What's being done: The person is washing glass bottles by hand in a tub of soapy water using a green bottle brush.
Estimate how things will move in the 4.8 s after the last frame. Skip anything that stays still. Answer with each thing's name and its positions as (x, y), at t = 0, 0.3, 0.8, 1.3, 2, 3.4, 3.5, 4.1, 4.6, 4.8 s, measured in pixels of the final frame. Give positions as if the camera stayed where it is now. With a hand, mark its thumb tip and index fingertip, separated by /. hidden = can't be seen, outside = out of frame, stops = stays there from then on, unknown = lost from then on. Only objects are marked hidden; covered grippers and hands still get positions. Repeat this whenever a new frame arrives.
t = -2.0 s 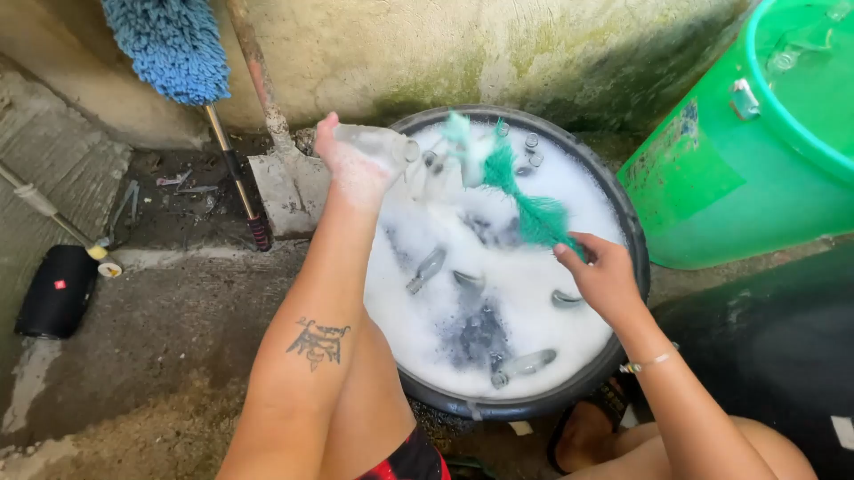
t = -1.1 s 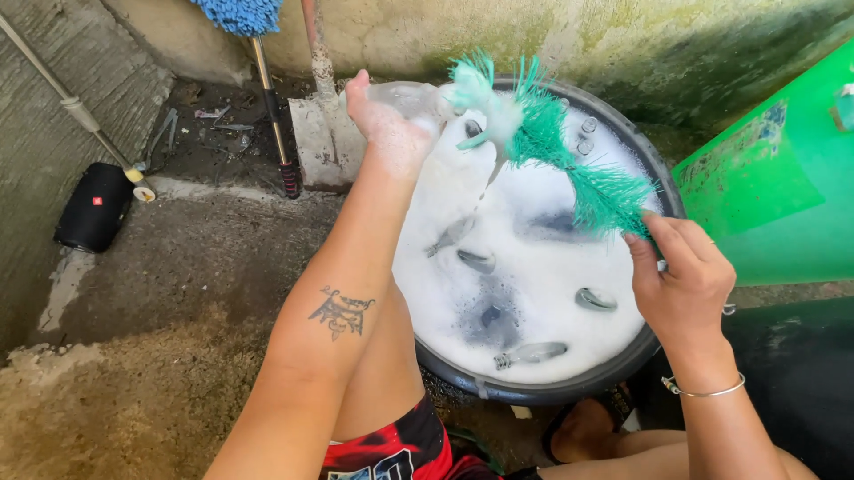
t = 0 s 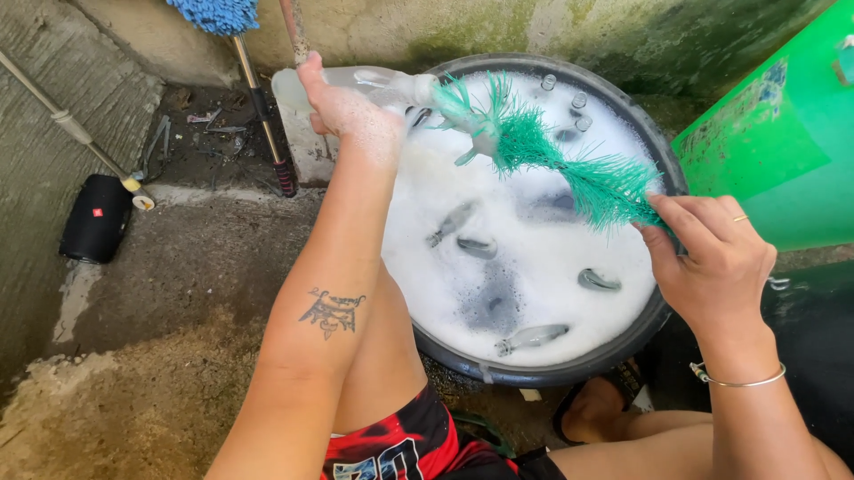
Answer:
clear flat glass bottle: (360, 88) (366, 86) (426, 107) (401, 101) (387, 98) (446, 119) (450, 121) (455, 115) (506, 159) (468, 136)
green bottle brush: (603, 188) (609, 188) (573, 221) (652, 186) (646, 193) (587, 208) (582, 212) (544, 217) (554, 236) (532, 238)
left hand: (313, 59)/(318, 101) (332, 51)/(310, 100) (397, 72)/(391, 105) (365, 73)/(370, 111) (357, 62)/(331, 119) (440, 90)/(388, 111) (444, 90)/(388, 111) (475, 74)/(398, 82) (535, 134)/(449, 123) (479, 102)/(414, 106)
right hand: (642, 212)/(651, 201) (646, 211)/(655, 202) (623, 233)/(611, 230) (687, 208)/(706, 199) (691, 211)/(700, 204) (621, 230)/(624, 221) (615, 233)/(619, 222) (573, 246)/(572, 249) (569, 255)/(567, 264) (551, 275)/(561, 266)

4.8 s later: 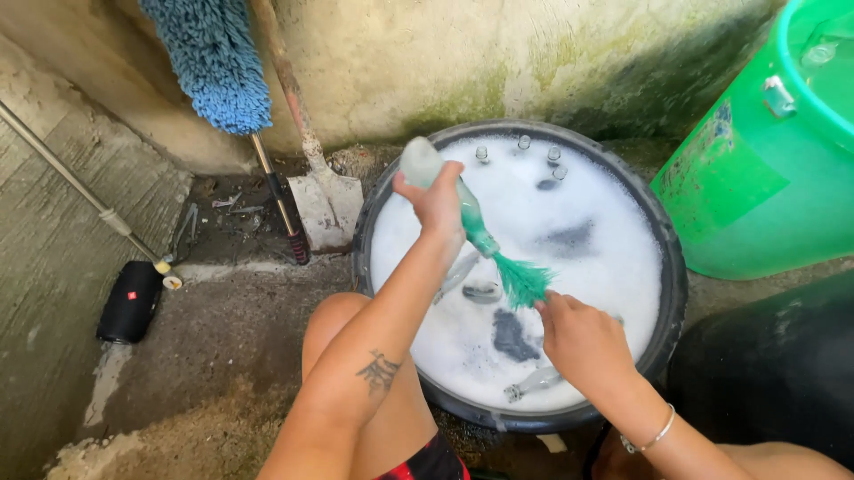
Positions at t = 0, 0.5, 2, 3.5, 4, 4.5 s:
clear flat glass bottle: (451, 195) (491, 209) (491, 173) (502, 206) (492, 196) (539, 226)
green bottle brush: (520, 279) (522, 298) (533, 266) (621, 244) (637, 226) (639, 244)
left hand: (455, 167)/(403, 174) (521, 204)/(450, 167) (477, 136)/(487, 136) (469, 155)/(460, 164) (454, 137)/(446, 151) (512, 175)/(506, 197)
right hand: (541, 311)/(551, 303) (527, 317)/(513, 319) (520, 285)/(546, 303) (664, 222)/(683, 250) (691, 207)/(704, 250) (684, 217)/(685, 261)

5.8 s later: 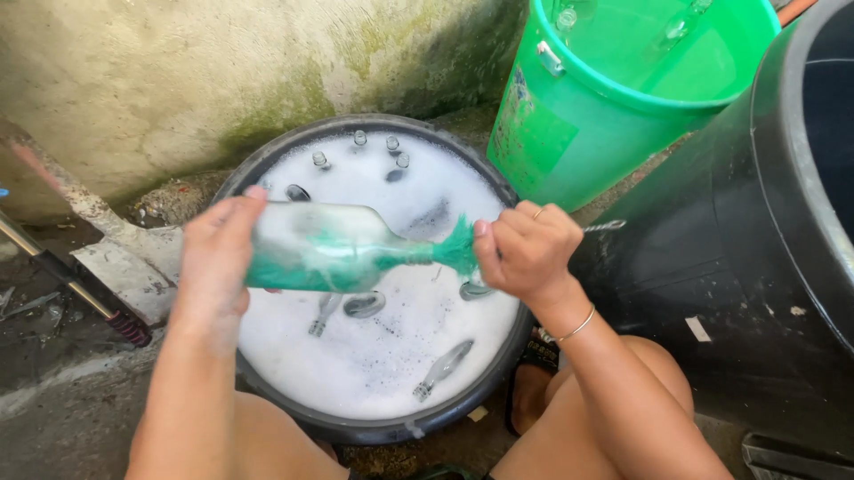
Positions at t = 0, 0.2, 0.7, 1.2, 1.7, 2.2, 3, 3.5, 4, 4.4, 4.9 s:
clear flat glass bottle: (331, 248) (328, 247) (359, 251) (306, 241) (237, 248) (250, 243) (258, 198) (276, 231) (241, 220) (307, 166) (274, 167)
green bottle brush: (456, 249) (454, 243) (485, 232) (480, 242) (472, 248) (460, 223) (349, 287) (357, 311) (338, 284) (346, 298) (343, 296)
left hand: (265, 188)/(275, 206) (256, 200)/(262, 208) (295, 214)/(311, 215) (240, 197)/(257, 200) (169, 211)/(184, 210) (183, 210)/(203, 216) (294, 217)/(263, 216) (298, 230)/(296, 251) (321, 241)/(272, 254) (347, 220)/(324, 208) (322, 210)/(278, 202)
right hand: (482, 224)/(504, 254) (485, 213)/(508, 248) (500, 200)/(528, 233) (509, 215)/(512, 240) (495, 213)/(511, 246) (474, 194)/(488, 224) (367, 303)/(359, 290) (364, 335)/(367, 307) (348, 296)/(357, 306) (350, 309)/(360, 333) (349, 312)/(358, 334)

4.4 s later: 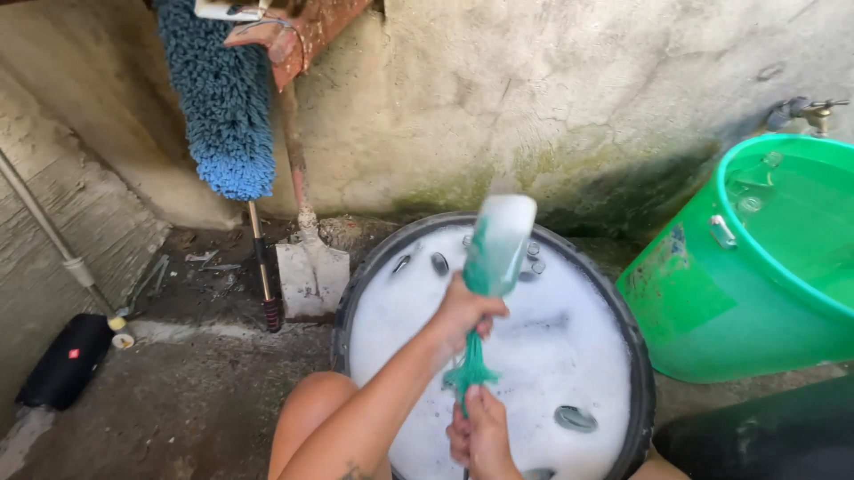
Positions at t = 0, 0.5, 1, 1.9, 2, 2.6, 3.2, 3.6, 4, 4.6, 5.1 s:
clear flat glass bottle: (495, 259) (471, 251) (522, 248) (476, 249) (466, 259) (514, 262) (522, 282) (511, 282) (501, 279) stops
green bottle brush: (471, 372) (470, 370) (489, 367) (471, 366) (472, 368) (485, 387) (509, 378) (502, 377) (494, 371) (485, 385) (493, 377)
left hand: (510, 311)/(493, 294) (494, 296)/(460, 276) (535, 315)/(496, 267) (487, 292)/(461, 268) (482, 299)/(453, 282) (523, 316)/(494, 280) (534, 329)/(509, 301) (519, 335)/(495, 312) (510, 325)/(486, 297) (510, 316)/(483, 286) (513, 326)/(486, 302)
right hand: (472, 383)/(471, 409) (470, 385)/(470, 409) (484, 380)/(483, 403) (449, 418)/(462, 410) (450, 417)/(462, 408) (466, 431)/(473, 428) (490, 396)/(491, 397) (484, 410)/(499, 396) (476, 408)/(487, 400) (467, 447)/(477, 432) (477, 433)/(486, 419)

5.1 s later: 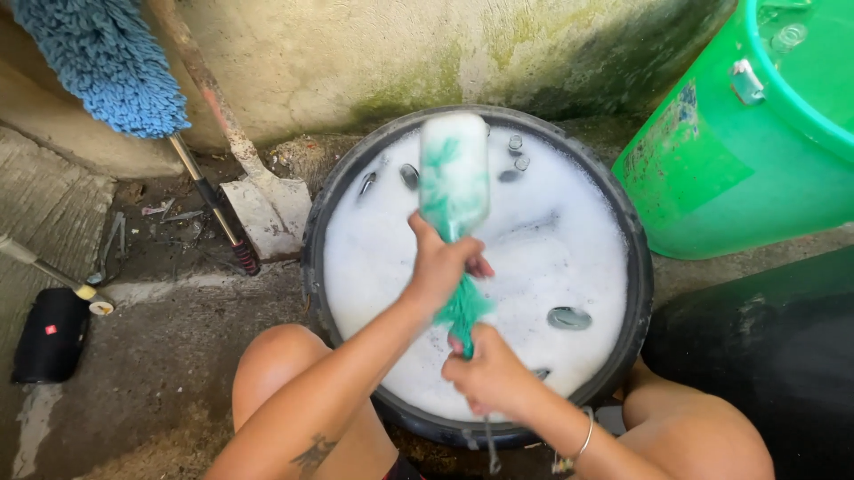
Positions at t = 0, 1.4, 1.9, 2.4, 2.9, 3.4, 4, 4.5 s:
clear flat glass bottle: (454, 187) (418, 173) (461, 168) (424, 207) (438, 193) (433, 182) (431, 204) (439, 201)
green bottle brush: (462, 307) (445, 312) (479, 298) (447, 327) (456, 328) (463, 325) (447, 331) (449, 333)
left hand: (478, 246)/(446, 221) (451, 234)/(415, 208) (503, 247)/(499, 233) (378, 178)/(416, 179) (380, 180)/(426, 186) (392, 181)/(369, 169) (429, 209)/(426, 185) (417, 212)/(437, 168)
right hand: (448, 369)/(457, 352) (441, 386)/(449, 370) (466, 343)/(481, 337) (444, 370)/(458, 367) (447, 394)/(460, 372) (456, 391)/(466, 368) (436, 386)/(451, 371) (449, 400)/(461, 375)

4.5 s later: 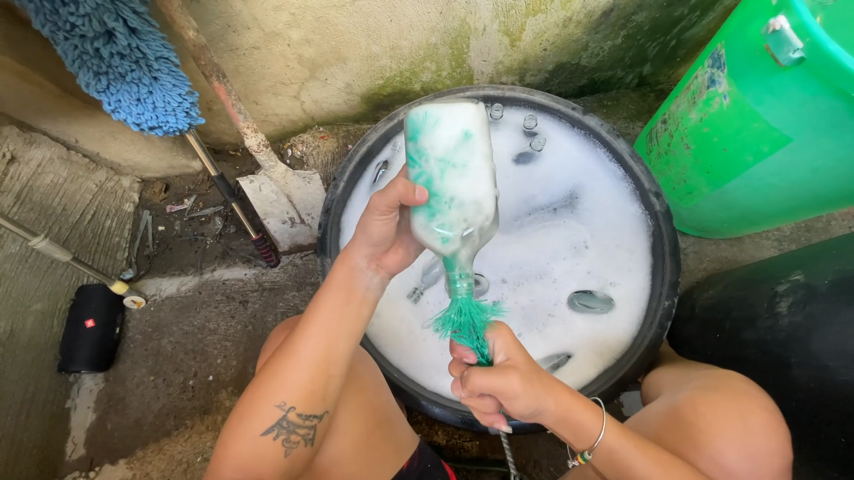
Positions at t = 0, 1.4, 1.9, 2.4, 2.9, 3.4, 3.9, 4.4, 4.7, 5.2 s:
clear flat glass bottle: (451, 184) (440, 218) (435, 192) (401, 181) (429, 206) (392, 176) (399, 191) (421, 210) (395, 196) (410, 204)
green bottle brush: (466, 319) (465, 333) (473, 309) (454, 307) (470, 309) (451, 308) (458, 306) (465, 310) (451, 305) (454, 313)
left hand: (428, 196)/(448, 150) (448, 175)/(437, 163) (464, 193)/(448, 184) (431, 184)/(408, 177) (455, 209)/(439, 206) (412, 163)/(412, 170) (423, 190)/(410, 191) (443, 205)/(428, 208) (411, 190)/(412, 196) (429, 204)/(420, 205)
right hand: (468, 386)/(479, 360) (469, 387)/(485, 371) (465, 363)/(481, 353) (462, 363)/(471, 360) (471, 357)/(490, 349) (463, 365)/(473, 360) (472, 360)/(481, 356) (471, 360)/(483, 353) (468, 357)/(488, 351) (463, 368)/(478, 356)

